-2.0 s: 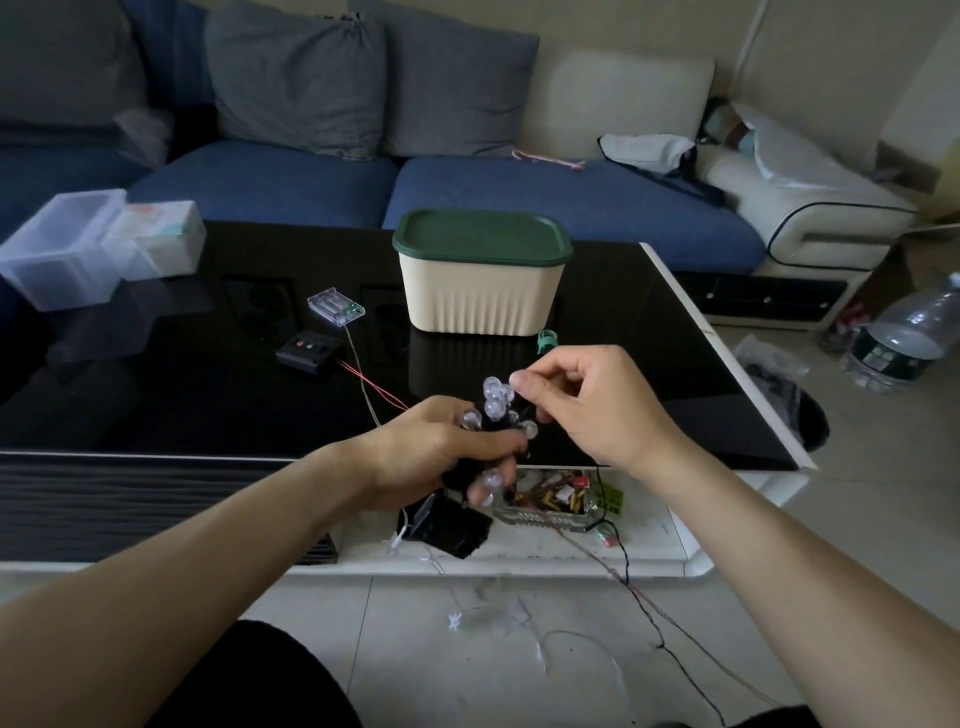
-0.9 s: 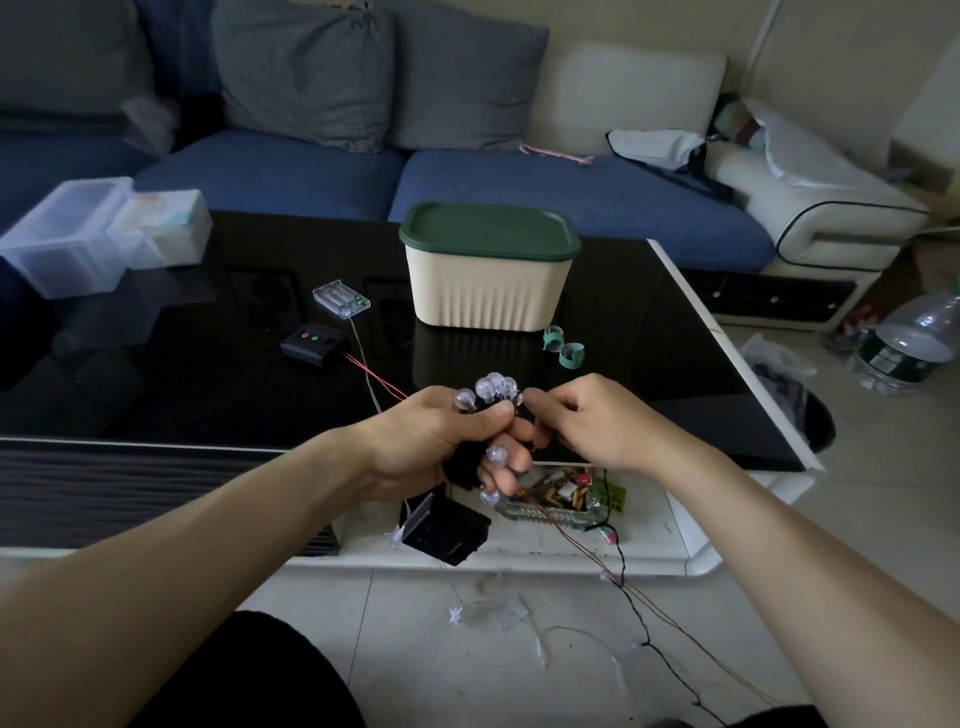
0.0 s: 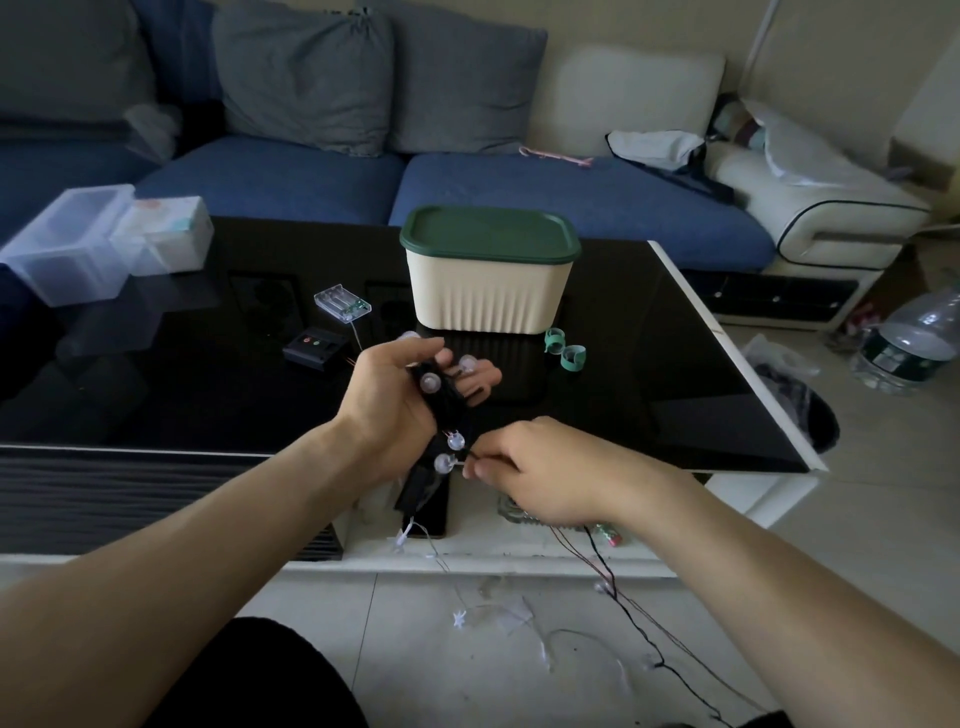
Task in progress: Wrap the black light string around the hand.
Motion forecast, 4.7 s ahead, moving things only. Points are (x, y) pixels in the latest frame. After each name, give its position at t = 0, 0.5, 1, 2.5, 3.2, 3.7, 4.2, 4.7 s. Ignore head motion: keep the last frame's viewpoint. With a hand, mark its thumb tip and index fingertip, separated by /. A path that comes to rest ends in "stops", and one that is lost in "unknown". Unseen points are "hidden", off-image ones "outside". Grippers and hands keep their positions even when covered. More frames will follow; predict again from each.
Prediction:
black light string with clear globe bulbs and battery box: (444, 416) (463, 448) (468, 451) (456, 419) (454, 422) (469, 414) (471, 455) (482, 453)
left hand: (450, 346)/(447, 355) (512, 415)/(524, 439) (489, 441)/(527, 457) (466, 380)/(462, 401) (482, 384)/(520, 401) (485, 434)/(522, 414) (508, 428)/(522, 476) (517, 425)/(501, 467)
right hand: (472, 460)/(478, 485) (485, 452)/(493, 448) (494, 446)/(499, 435) (524, 420)/(543, 455) (491, 450)/(506, 469) (464, 471)/(492, 496) (469, 478)/(524, 441) (522, 441)/(527, 431)

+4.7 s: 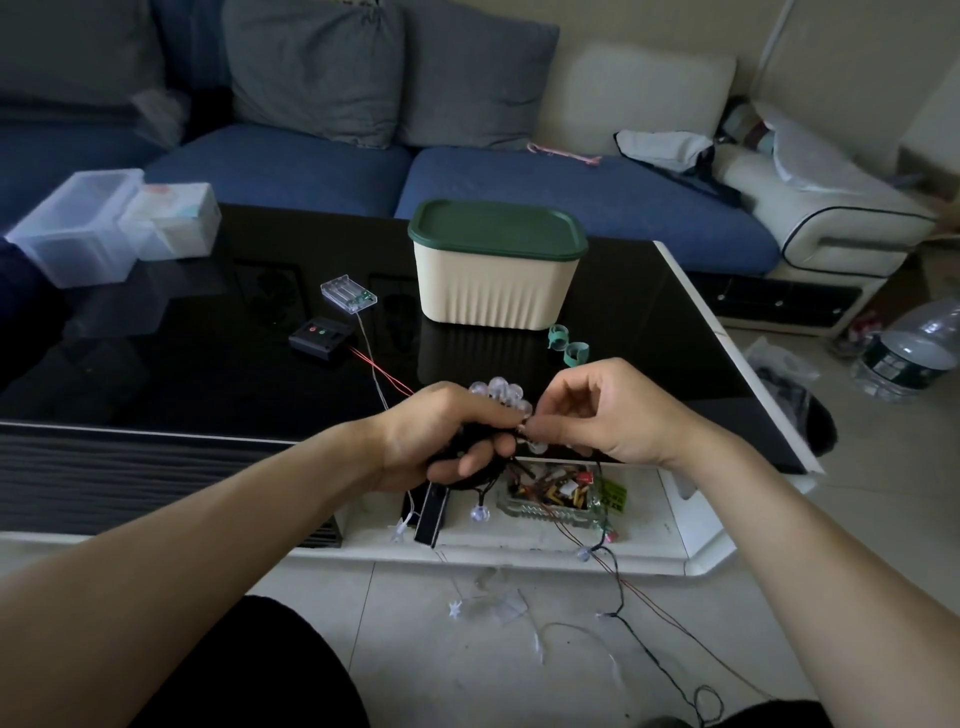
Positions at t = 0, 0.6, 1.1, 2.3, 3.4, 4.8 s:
black light string with clear globe bulbs and battery box: (486, 444) (475, 425) (438, 395) (457, 411) (484, 448) (459, 438)
left hand: (521, 418)/(505, 458) (503, 391)/(484, 420) (449, 341)/(435, 369) (473, 348)/(475, 364) (520, 429)/(495, 455) (482, 374)/(493, 411)
right hand: (526, 433)/(531, 424) (548, 390)/(553, 388) (540, 439)/(536, 437) (478, 459)/(497, 487) (506, 427)/(529, 426) (469, 501)/(465, 504)

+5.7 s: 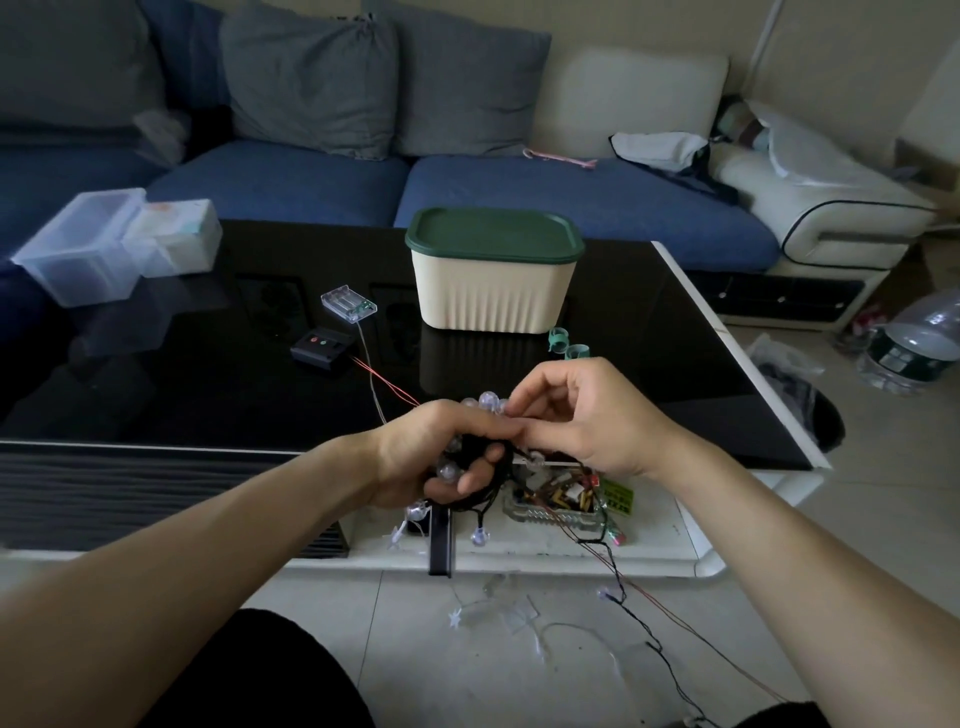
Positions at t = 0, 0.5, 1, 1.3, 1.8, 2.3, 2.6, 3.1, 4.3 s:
black light string with clear globe bulbs and battery box: (473, 453) (465, 438) (451, 408) (457, 409) (472, 450) (476, 446) (477, 449) (473, 441) (449, 413)
left hand: (520, 429)/(491, 460) (496, 404)/(479, 432) (468, 353)/(471, 381) (471, 346)/(465, 381) (513, 410)/(501, 446) (523, 403)/(523, 435) (528, 418)/(500, 454) (510, 411)/(506, 436) (477, 359)/(484, 378)
right hand: (508, 433)/(508, 414) (510, 427)/(515, 430) (528, 413)/(529, 476) (515, 465)/(558, 530) (486, 514)/(491, 544) (491, 445)/(511, 437) (507, 428)/(512, 430) (518, 395)/(541, 433) (477, 455)/(482, 477)

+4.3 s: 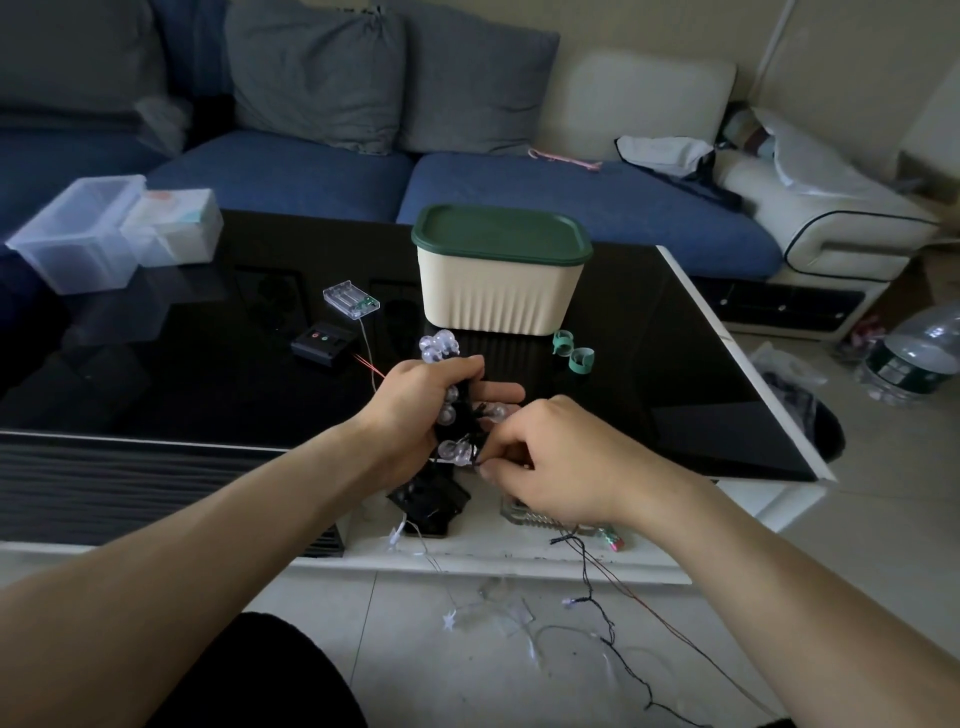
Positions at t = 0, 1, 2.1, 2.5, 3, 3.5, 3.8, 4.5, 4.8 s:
black light string with clear globe bulbs and battery box: (454, 416) (472, 447) (436, 386) (460, 404) (495, 454) (495, 465) (490, 472) (437, 398) (437, 393)
left hand: (485, 361)/(492, 380) (530, 391)/(532, 452) (433, 323)/(441, 343) (442, 310)/(475, 372) (526, 377)/(565, 448) (554, 443)/(523, 467) (555, 435)/(526, 488) (437, 338)/(428, 365) (462, 338)/(462, 353)
right hand: (483, 459)/(487, 482) (496, 442)/(500, 411) (508, 440)/(505, 455) (472, 474)/(501, 500) (516, 438)/(538, 454) (515, 440)/(529, 424) (519, 431)/(570, 447) (535, 423)/(542, 452) (505, 457)/(515, 484)

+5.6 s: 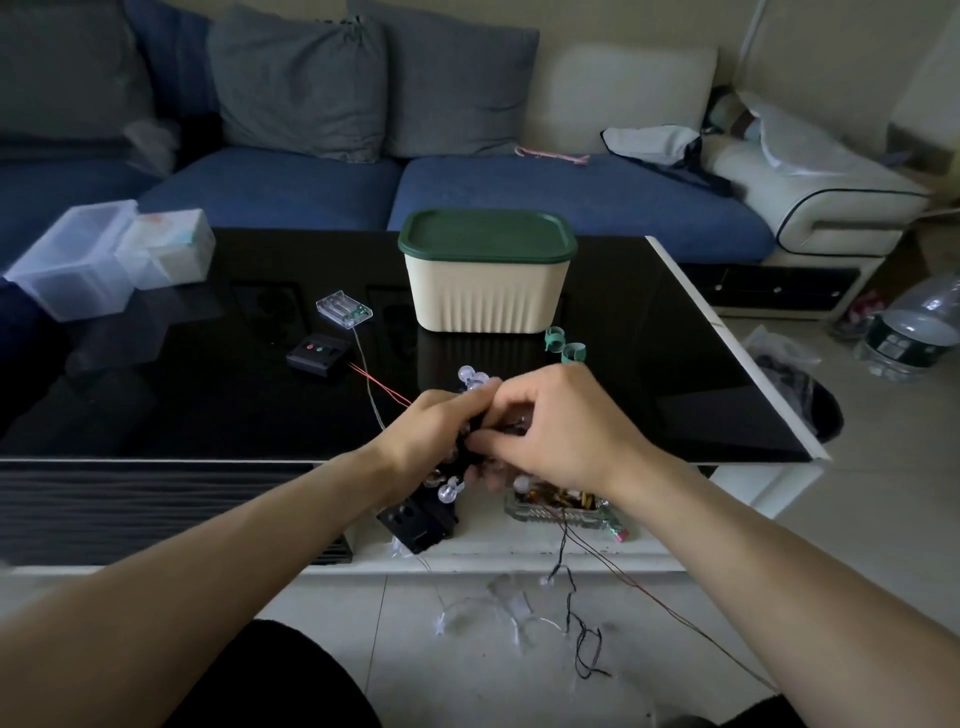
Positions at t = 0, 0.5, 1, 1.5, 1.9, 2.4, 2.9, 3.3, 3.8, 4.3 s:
black light string with clear globe bulbs and battery box: (462, 449) (480, 444) (461, 450) (453, 448) (454, 437) (464, 448) (457, 446) (451, 438) (444, 437) (441, 427)
left hand: (504, 384)/(507, 445) (515, 445)/(502, 477) (499, 433)/(480, 457) (485, 384)/(474, 429) (476, 367)/(472, 422) (509, 421)/(511, 451) (493, 406)/(477, 433) (485, 391)/(482, 420) (481, 388)/(484, 422) (469, 375)/(470, 393)
right hand: (471, 440)/(480, 439) (511, 419)/(516, 407) (520, 421)/(561, 461) (525, 429)/(536, 442) (504, 422)/(530, 466) (503, 432)/(505, 432) (493, 415)/(505, 440) (493, 442)/(493, 431) (486, 452)/(469, 441) (491, 437)/(492, 446)

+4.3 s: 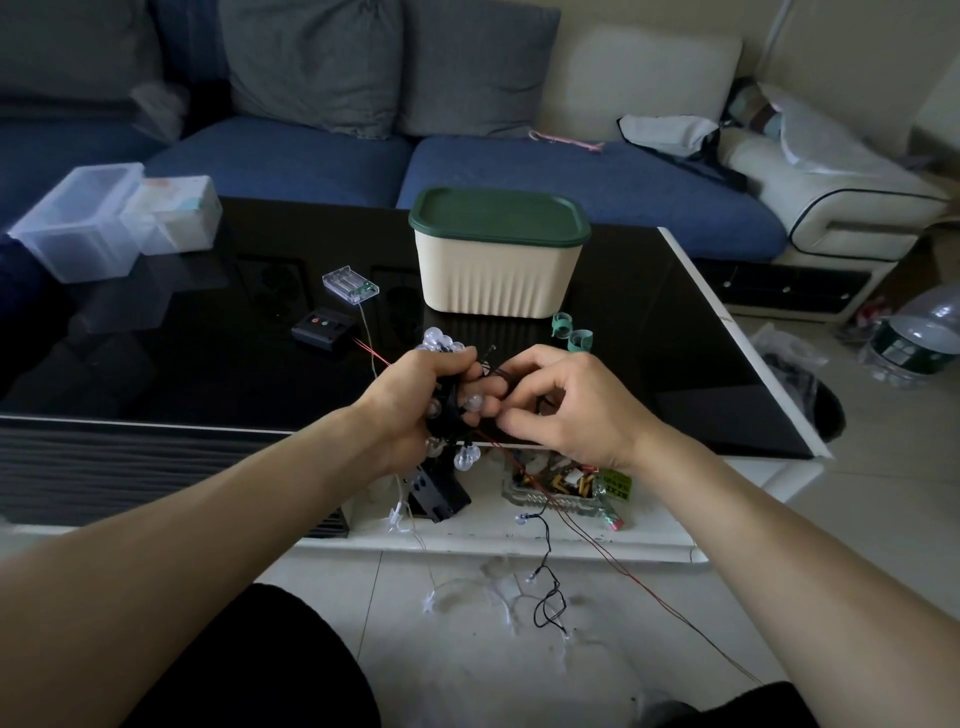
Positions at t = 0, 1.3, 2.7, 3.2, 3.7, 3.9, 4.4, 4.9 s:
black light string with clear globe bulbs and battery box: (447, 404) (462, 400) (493, 425) (470, 411) (472, 416) (468, 412) (470, 409) (450, 380)
left hand: (477, 354)/(478, 371) (497, 389)/(496, 387) (541, 460)/(538, 464) (499, 383)/(489, 404) (526, 406)/(520, 421) (516, 396)/(485, 415) (510, 401)/(509, 419) (468, 328)/(474, 348)
right hand: (497, 417)/(497, 426) (475, 446)/(507, 471) (511, 403)/(516, 424) (511, 385)/(529, 414) (506, 385)/(512, 395) (506, 384)/(516, 383) (508, 376)/(524, 373) (550, 385)/(551, 431)

